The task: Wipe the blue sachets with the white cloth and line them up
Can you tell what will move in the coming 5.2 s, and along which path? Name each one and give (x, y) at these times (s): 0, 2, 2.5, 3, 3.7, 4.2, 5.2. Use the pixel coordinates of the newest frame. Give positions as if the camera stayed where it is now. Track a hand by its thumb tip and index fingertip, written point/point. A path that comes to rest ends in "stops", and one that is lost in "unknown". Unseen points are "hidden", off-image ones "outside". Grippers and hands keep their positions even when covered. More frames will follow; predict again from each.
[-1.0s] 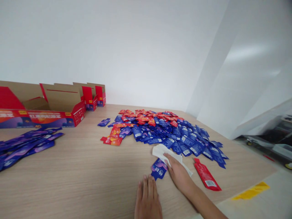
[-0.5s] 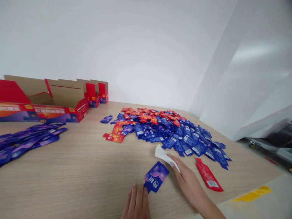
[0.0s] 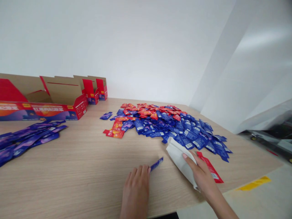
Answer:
white cloth: (182, 161) (158, 169) (151, 167) (166, 164) (163, 160) (164, 157) (154, 173)
blue sachet: (156, 165) hidden hidden (143, 177) (144, 176) (144, 176) hidden
right hand: (183, 154)/(179, 150) (146, 183)/(143, 169) (147, 181)/(143, 173) (159, 174)/(154, 164) (164, 171)/(160, 159) (163, 174)/(155, 160) (139, 183)/(131, 173)

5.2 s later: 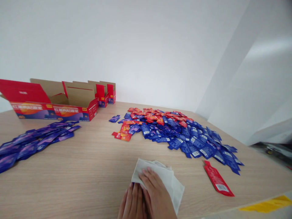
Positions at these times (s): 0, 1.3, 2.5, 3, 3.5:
white cloth: (161, 178) (160, 176) (151, 179) (154, 175) (158, 184)
right hand: (145, 186)/(138, 176) (151, 184)/(145, 171) (158, 192)/(145, 175) (160, 191)/(145, 175) (157, 210)/(140, 185)

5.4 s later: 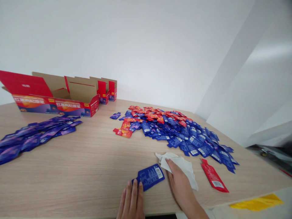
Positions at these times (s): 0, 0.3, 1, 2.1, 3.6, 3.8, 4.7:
white cloth: (179, 167) (161, 172) (159, 173) (166, 169) (176, 162) (174, 163) (168, 156)
blue sachet: (150, 176) (140, 182) (138, 181) (146, 179) (150, 177) (152, 175) (147, 173)
left hand: (136, 202)/(140, 185) (138, 203)/(141, 187) (138, 204)/(141, 188) (137, 202)/(141, 185) (135, 200)/(140, 186) (145, 190)/(145, 173) (139, 197)/(142, 181)
right hand: (168, 171)/(161, 160) (157, 189)/(146, 173) (158, 191)/(146, 175) (162, 187)/(151, 172) (175, 169)/(167, 159) (180, 172)/(173, 161) (164, 168)/(154, 158)

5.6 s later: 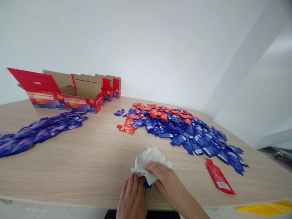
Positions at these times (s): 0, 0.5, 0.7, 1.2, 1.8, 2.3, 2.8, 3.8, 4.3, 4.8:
white cloth: (151, 163) (165, 152) (165, 152) (172, 155) (171, 157) (171, 157) (173, 157) (171, 165) stops
blue sachet: (146, 182) (150, 167) (151, 165) (154, 162) (87, 140) (66, 132) (62, 133) stops
left hand: (137, 191)/(143, 176) (145, 179)/(141, 165) (146, 173)/(145, 167) (160, 173)/(155, 158) (91, 150)/(91, 141) (72, 138)/(66, 133) (113, 149)/(115, 143) (129, 161)/(133, 158) stops
right hand: (158, 171)/(147, 161) (167, 162)/(159, 154) (172, 160)/(167, 153) (176, 158)/(175, 153) (176, 158)/(175, 156) (175, 158)/(173, 156) (171, 178)/(164, 163) (176, 139)/(181, 138) (177, 141)/(180, 139) (177, 141)/(181, 141)

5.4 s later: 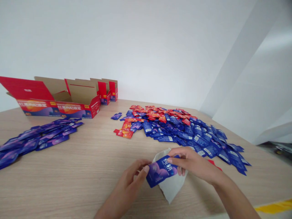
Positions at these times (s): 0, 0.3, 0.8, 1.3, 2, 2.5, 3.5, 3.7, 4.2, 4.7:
white cloth: (172, 182) (172, 182) (168, 173) (175, 169) (149, 165) (143, 167) (159, 160) (165, 158) (158, 160) (135, 169)
blue sachet: (162, 170) (147, 177) (144, 183) (148, 169) hidden hidden (140, 171) (143, 170) (138, 171) hidden
left hand: (149, 168)/(152, 166) (144, 170)/(145, 174) (132, 186)/(147, 174) (138, 186)/(144, 169) (142, 201)/(143, 180) (140, 201)/(140, 182) (140, 199)/(137, 180) (140, 198)/(138, 178) (140, 198)/(137, 179) (138, 200)/(138, 184)
right hand: (167, 160)/(168, 165) (163, 158)/(159, 153) (179, 193)/(166, 172) (175, 181)/(172, 168) (150, 177)/(141, 166) (149, 178)/(140, 162) (164, 172)/(157, 160) (168, 166)/(163, 155) (167, 172)/(154, 161) (141, 183)/(128, 170)

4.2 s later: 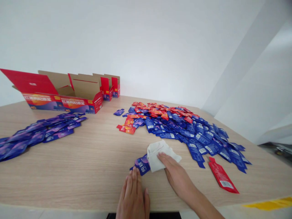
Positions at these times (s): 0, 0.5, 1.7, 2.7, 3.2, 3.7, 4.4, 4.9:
white cloth: (162, 155) (139, 162) (150, 155) (159, 148) (147, 158) (138, 164) (150, 155) (144, 161)
blue sachet: (142, 165) hidden (139, 166) (144, 163) (132, 170) (134, 169) (136, 167) hidden
left hand: (142, 190)/(140, 173) (140, 191)/(141, 176) (143, 190)/(142, 173) (141, 190)/(141, 173) (141, 190)/(141, 177) (140, 189)/(141, 179) (141, 189)/(141, 176) (141, 192)/(142, 178)
right hand: (168, 167)/(156, 156) (144, 176)/(131, 164) (159, 165)/(149, 151) (165, 157)/(154, 148) (157, 169)/(143, 158) (149, 179)/(134, 167) (161, 165)/(148, 155) (155, 173)/(141, 162)

